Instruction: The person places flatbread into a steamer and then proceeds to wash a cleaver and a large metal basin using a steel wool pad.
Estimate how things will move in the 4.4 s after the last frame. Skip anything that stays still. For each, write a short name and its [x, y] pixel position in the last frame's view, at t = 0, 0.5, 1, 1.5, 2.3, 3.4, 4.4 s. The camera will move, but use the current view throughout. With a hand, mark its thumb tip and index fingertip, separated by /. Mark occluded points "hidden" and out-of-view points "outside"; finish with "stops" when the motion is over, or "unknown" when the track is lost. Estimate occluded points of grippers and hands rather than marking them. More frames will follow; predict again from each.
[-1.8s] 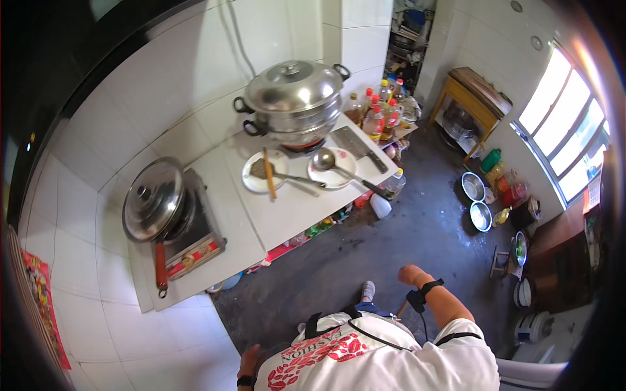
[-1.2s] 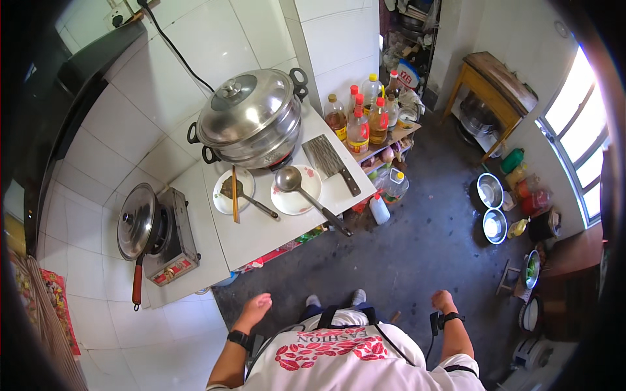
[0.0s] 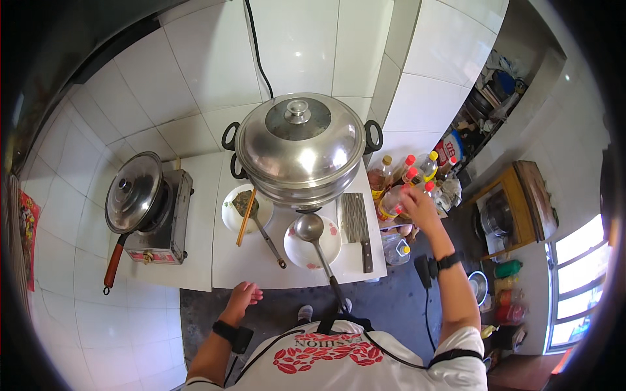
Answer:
domed steel steamer lid with glass centre: [300, 137] [300, 137] [300, 137] [297, 134] [443, 238] [459, 226] [298, 136]
steel steamer tier with black handles: [302, 164] [302, 164] [303, 162] [301, 158] [435, 249] [451, 237] [308, 161]
left hand: [253, 285]/[257, 288] [213, 260]/[218, 262] [216, 145]/[222, 150] [221, 135]/[221, 147] [352, 250]/[343, 265] [382, 208]/[370, 217] [227, 143]/[226, 156]
right hand: [405, 195]/[404, 197] [373, 141]/[372, 139] [381, 138]/[377, 139] [384, 133]/[383, 134] [496, 199]/[488, 196] [519, 219]/[513, 213] [383, 130]/[377, 130]

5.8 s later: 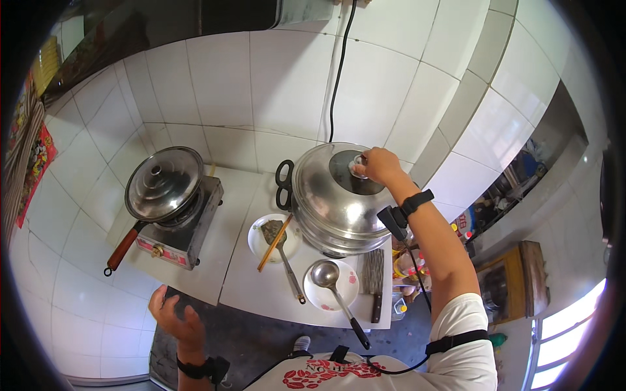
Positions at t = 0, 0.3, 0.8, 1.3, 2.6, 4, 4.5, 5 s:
domed steel steamer lid with glass centre: [344, 186] [355, 181] [458, 219] [461, 261] [253, 220] [253, 229] stops
left hand: [185, 305]/[174, 297] [203, 299]/[195, 289] [221, 304]/[212, 293] [227, 335]/[219, 326] [157, 322]/[154, 317] [177, 315]/[174, 307] [179, 312]/[177, 304] [188, 306]/[186, 296]
right hand: [354, 167]/[368, 164] [368, 156]/[378, 154] [482, 196]/[488, 193] [482, 247]/[487, 239] [230, 212]/[231, 210] [240, 215]/[241, 211] [244, 216]/[245, 212] [237, 227]/[239, 221]

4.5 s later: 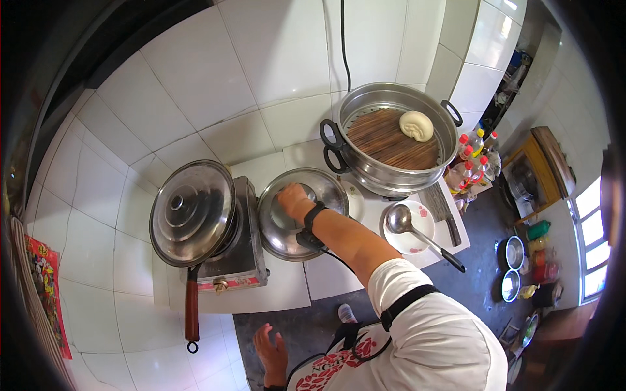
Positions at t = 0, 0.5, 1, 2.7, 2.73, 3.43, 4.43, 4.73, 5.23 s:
left hand: [278, 336]/[271, 329] [283, 324]/[277, 317] [306, 319]/[299, 311] [326, 301]/[323, 291] [329, 300]/[325, 291] [444, 281]/[446, 270] [556, 283]/[558, 283] [555, 314]/[556, 313] [557, 336]/[556, 335]
right hand: [287, 202]/[285, 198] [292, 216]/[290, 210] [472, 188]/[465, 184] [501, 262]/[501, 262] [500, 267]/[500, 267] [520, 302]/[520, 309] outside outside unknown

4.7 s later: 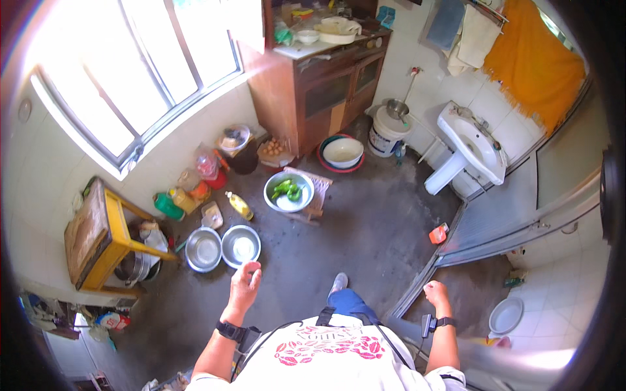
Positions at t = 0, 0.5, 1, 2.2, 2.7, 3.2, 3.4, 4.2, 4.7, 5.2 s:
white perforated round tray: [337, 35] [337, 35] [337, 35] [342, 34] [356, 47] [344, 108] [345, 170] [322, 377] outside outside
white cloth: [338, 24] [338, 24] [338, 24] [342, 23] [348, 16] [353, 17] [353, 17] hidden hidden hidden
folded flatbread piece: hidden [333, 28] [333, 28] [339, 28] [350, 39] [334, 101] [333, 164] outside outside hidden
folded flatbread piece: hidden hidden hidden hidden [365, 57] [353, 117] [353, 170] [326, 355] outside outside
left hand: [259, 273]/[257, 267] [296, 187]/[294, 186] [322, 92]/[321, 94] [337, 44]/[334, 49] [346, 67]/[335, 67] [347, 147]/[322, 149] [356, 212]/[330, 222] [363, 376]/[354, 387] outside outside
right hand: [424, 287]/[425, 288] [412, 136]/[412, 137] [363, 43]/[364, 32] [343, 30]/[342, 27] [348, 23]/[349, 20] [320, 79]/[308, 80] [302, 160]/[284, 165] outside outside unknown

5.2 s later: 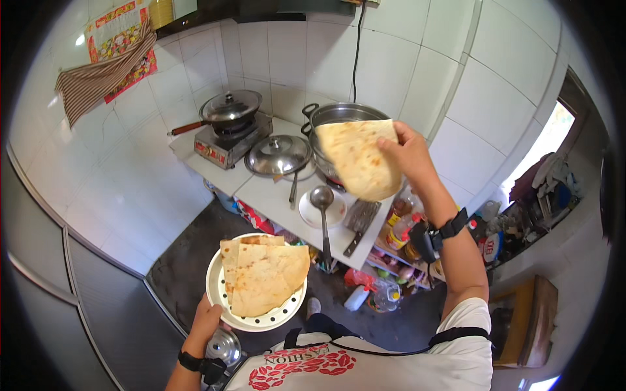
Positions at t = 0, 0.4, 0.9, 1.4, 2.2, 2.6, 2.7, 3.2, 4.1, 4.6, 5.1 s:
white perforated round tray: [256, 283] [243, 239] [242, 205] [263, 185] [272, 184] [278, 193] [280, 192] [275, 187] [262, 189] [268, 185] [277, 185]
folded flatbread piece: [361, 157] [359, 129] [356, 138] [338, 117] [338, 117] [338, 117] [338, 117] [338, 117] hidden hidden hidden
folded flatbread piece: [268, 279] [251, 234] [251, 200] [253, 144] [257, 141] [274, 165] [277, 165] [286, 98] [343, 131] [328, 106] [328, 106]
flatbread piece with brown spots: [240, 248] [228, 213] [235, 187] [259, 169] [271, 165] [277, 178] [279, 178] [277, 182] [267, 185] [273, 182] [277, 173]
left hand: [221, 307]/[221, 292] [213, 262]/[213, 250] [209, 220]/[213, 209] [228, 189]/[235, 178] [239, 184]/[245, 176] [245, 188]/[251, 180] [245, 188]/[252, 180] [239, 188]/[245, 182] [228, 194]/[235, 186] [231, 189]/[238, 182] [241, 184]/[249, 175]
right hand: [378, 143]/[376, 134] [365, 114]/[365, 111] [379, 129]/[382, 129] [274, 148]/[274, 141] [278, 156]/[281, 148] [290, 178]/[294, 169] [292, 182]/[297, 176] [311, 127]/[313, 125] [366, 139]/[368, 136] [356, 118]/[360, 114] [283, 151]/[280, 140]

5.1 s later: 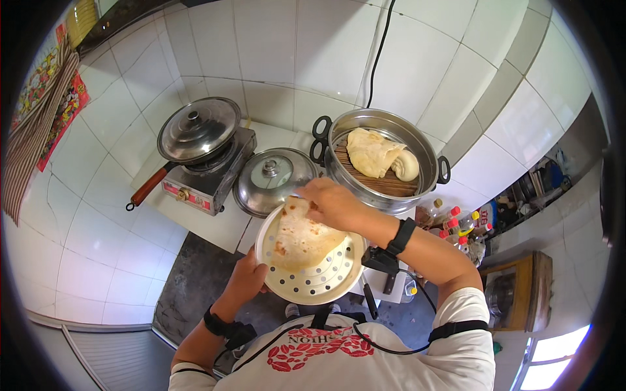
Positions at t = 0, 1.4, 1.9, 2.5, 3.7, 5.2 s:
domed steel steamer lid with glass centre: [275, 180] [275, 180] [275, 180] [275, 180] [277, 185] [346, 139]
white perforated round tray: [310, 253] [276, 255] [286, 249] [332, 281] [417, 337] [418, 332]
flatbread piece with brown spots: [304, 237] [364, 162] [365, 165] [365, 165] [365, 165] hidden
left hand: [263, 265]/[264, 244] [236, 280]/[237, 263] [241, 270]/[243, 253] [285, 290]/[283, 269] [272, 171]/[265, 169] [345, 109]/[333, 101]
right hand: [311, 211]/[302, 194] [384, 149]/[386, 145] [386, 159]/[388, 147] [372, 290]/[371, 282] [413, 369]/[411, 366] [414, 362]/[414, 355]

